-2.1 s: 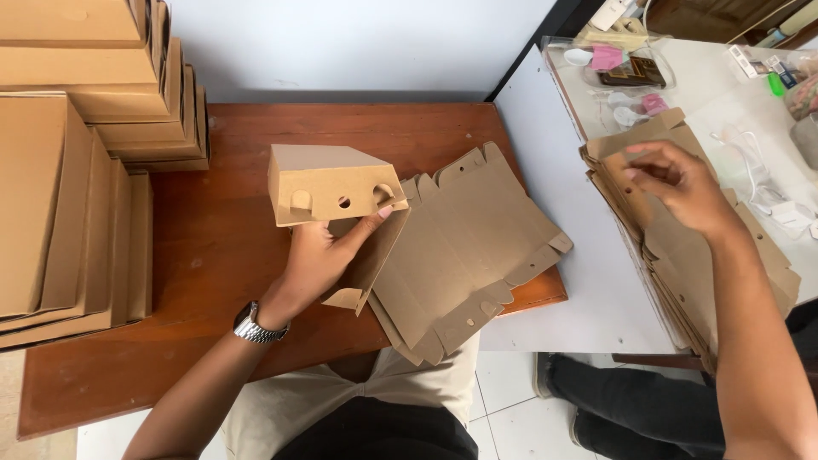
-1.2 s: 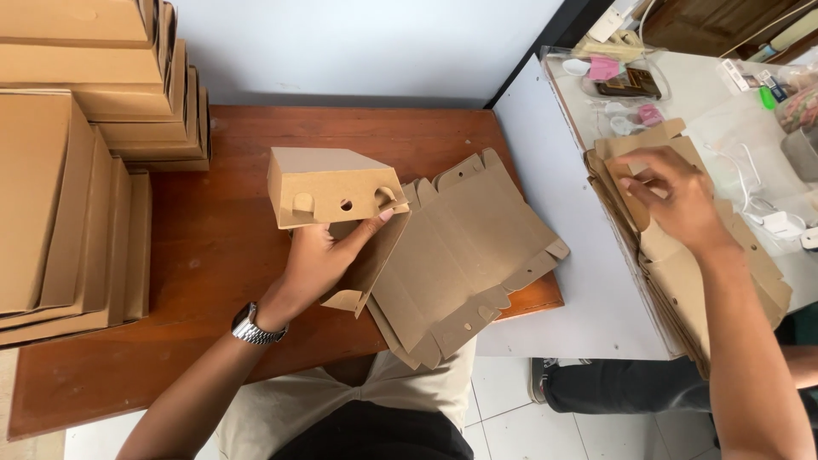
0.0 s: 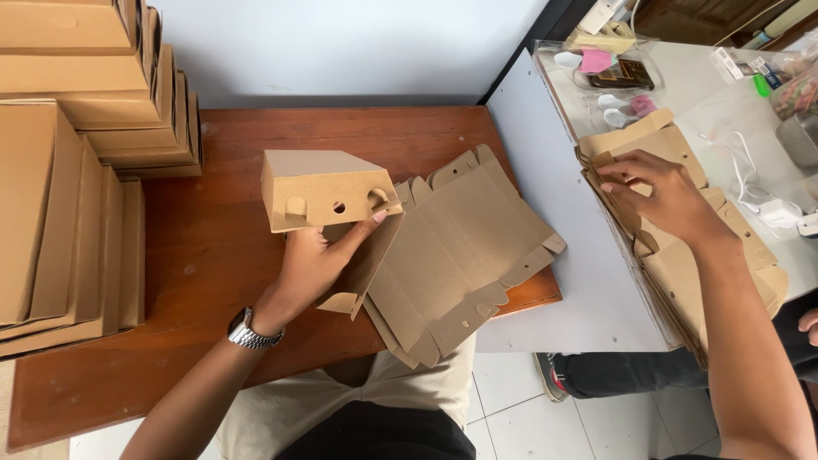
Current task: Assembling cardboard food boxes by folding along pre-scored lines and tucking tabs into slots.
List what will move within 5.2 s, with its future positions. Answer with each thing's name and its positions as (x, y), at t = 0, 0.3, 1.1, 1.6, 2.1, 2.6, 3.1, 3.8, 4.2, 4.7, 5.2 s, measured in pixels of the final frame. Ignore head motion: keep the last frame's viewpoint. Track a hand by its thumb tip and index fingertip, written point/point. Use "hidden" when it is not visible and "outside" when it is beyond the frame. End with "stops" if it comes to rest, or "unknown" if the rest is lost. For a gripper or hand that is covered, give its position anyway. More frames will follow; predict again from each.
right hand: (607, 190)/(598, 174) (610, 190)/(605, 158) (630, 175)/(609, 173) (613, 187)/(614, 186) (621, 185)/(605, 174) (620, 180)/(616, 173) (624, 182)/(615, 164) (607, 188)/(603, 181) (611, 180)/(614, 175) (609, 188)/(608, 188) (622, 180)/(616, 173)

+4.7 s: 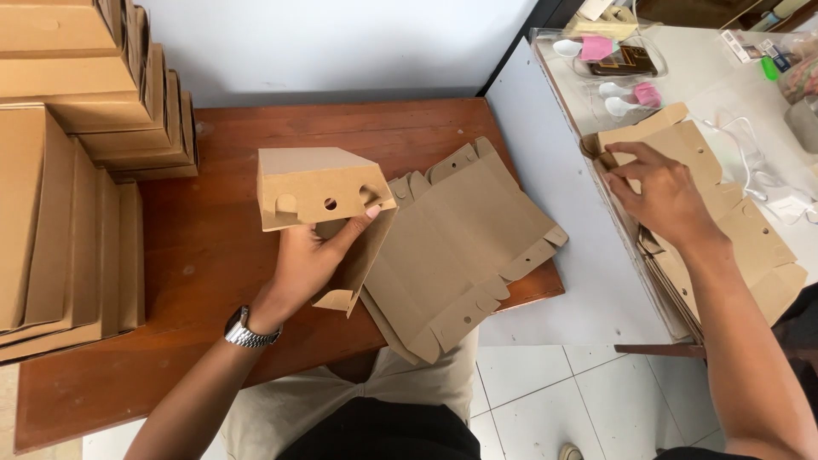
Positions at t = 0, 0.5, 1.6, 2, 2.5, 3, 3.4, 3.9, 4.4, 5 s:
brown cardboard food box: (331, 212) (331, 212) (332, 213) (330, 220) (322, 223) (325, 225) (309, 221) (303, 225) (311, 227) (312, 276)
left hand: (372, 213)/(373, 199) (371, 212)/(370, 195) (373, 213)/(372, 196) (375, 224)/(371, 198) (377, 235)/(375, 219) (371, 232)/(362, 219) (362, 226)/(357, 215) (362, 232)/(351, 212) (343, 210)/(346, 217) (398, 287)/(387, 285)
right hand: (612, 180)/(610, 179) (625, 171)/(619, 165) (623, 174)/(619, 165) (481, 252)/(476, 224) (382, 210)/(381, 215) (384, 209)/(385, 214) (376, 215)/(372, 211) (361, 234)/(360, 218) (358, 214)/(337, 194) (438, 277)/(422, 264)

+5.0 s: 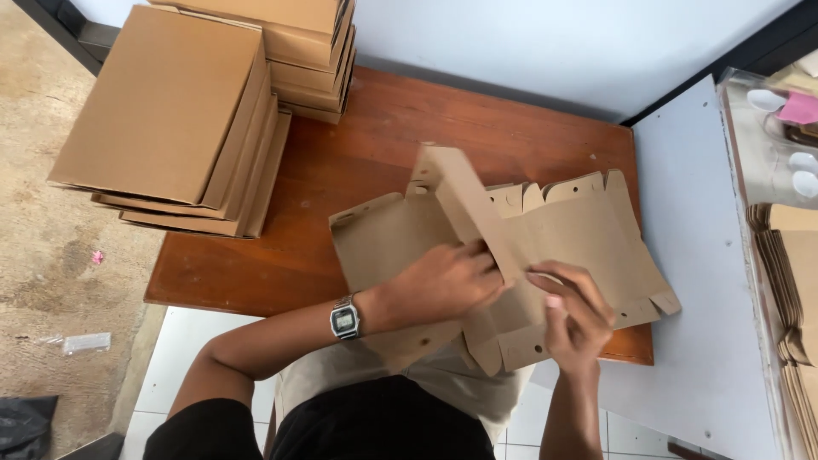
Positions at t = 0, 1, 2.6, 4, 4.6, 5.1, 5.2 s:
brown cardboard food box: (424, 245) (445, 233) (415, 235) (455, 206) (486, 193) (519, 96) (508, 110)
small stack of flat cardboard box blanks: (556, 268) (577, 266) hidden outside stops
left hand: (503, 284)/(491, 279) (483, 283)/(496, 300) (345, 191)/(339, 206) (393, 126)/(398, 100) (482, 103)/(507, 93) (592, 164)/(607, 151) (558, 181)/(544, 150)
right hand: (548, 290)/(532, 272) (543, 264)/(520, 256) unknown

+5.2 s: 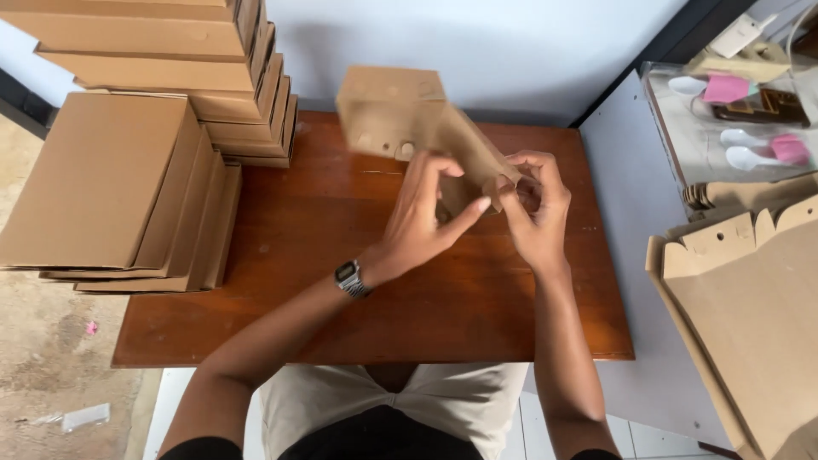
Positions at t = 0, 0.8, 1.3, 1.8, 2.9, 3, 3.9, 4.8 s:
brown cardboard food box: (432, 138) (378, 198) (369, 191) (368, 186) (366, 187) (366, 186) (368, 188) (356, 185)
left hand: (483, 198)/(464, 172) (470, 236)/(469, 228) (467, 200)/(469, 195) (458, 186)/(462, 177) (457, 193)/(453, 173) (457, 193)/(453, 173) (456, 196)/(453, 175) (454, 186)/(455, 175)
right hand: (509, 182)/(509, 162) (472, 202)/(477, 203) (476, 171)/(476, 180) (469, 160)/(467, 165) (458, 180)/(461, 184) (457, 180)/(459, 185) (459, 172)/(460, 177) (451, 177)/(455, 186)

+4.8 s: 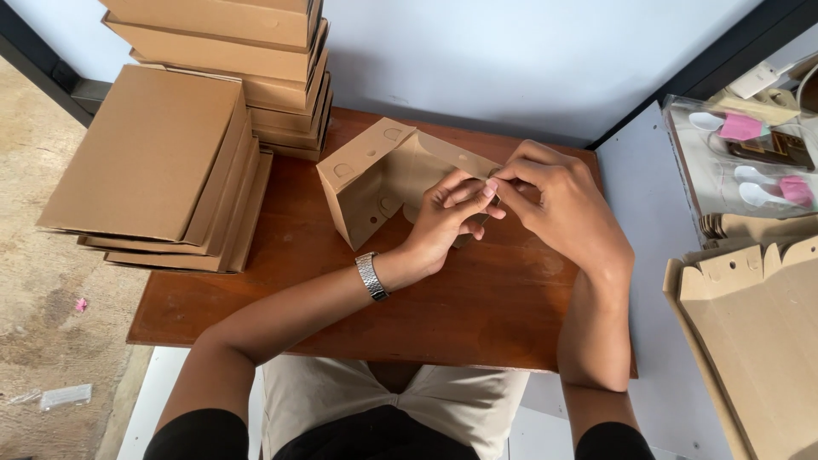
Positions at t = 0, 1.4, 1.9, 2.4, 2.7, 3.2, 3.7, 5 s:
brown cardboard food box: (399, 181) (448, 157) (465, 176) (453, 185) (450, 175) (437, 176) (440, 180) (446, 186)
left hand: (490, 191)/(490, 182) (441, 119)/(448, 144) (413, 135)/(439, 158) (396, 179)/(386, 154) (391, 171)/(389, 157) (368, 173)/(361, 193) (383, 163)/(380, 153) (382, 153)/(388, 144)
right hand: (497, 181)/(500, 190) (527, 193)/(529, 159) (537, 173)/(548, 155) (504, 187)/(514, 173) (496, 190)/(510, 164) (485, 193)/(497, 169) (484, 203)/(491, 185) (539, 183)/(507, 161)

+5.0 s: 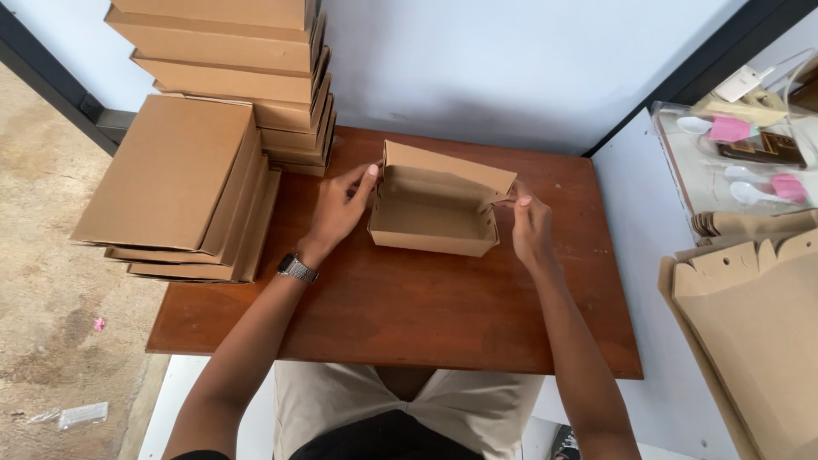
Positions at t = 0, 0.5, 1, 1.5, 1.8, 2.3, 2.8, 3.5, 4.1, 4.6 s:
left hand: (376, 171)/(382, 164) (387, 175)/(386, 168) (385, 173)/(386, 169) (380, 177)/(385, 156) (375, 175)/(379, 149) (408, 220)/(384, 149) (389, 202)/(380, 174) (417, 229)/(420, 217) (415, 228)/(415, 215) (409, 220)/(388, 185)
right hand: (526, 195)/(497, 175) (497, 195)/(491, 198) (494, 199)/(488, 185) (482, 211)/(486, 182) (458, 231)/(486, 178) (465, 222)/(505, 180) (463, 219)/(495, 198) (460, 215)/(464, 213) (488, 198)/(490, 201) (519, 191)/(516, 183)

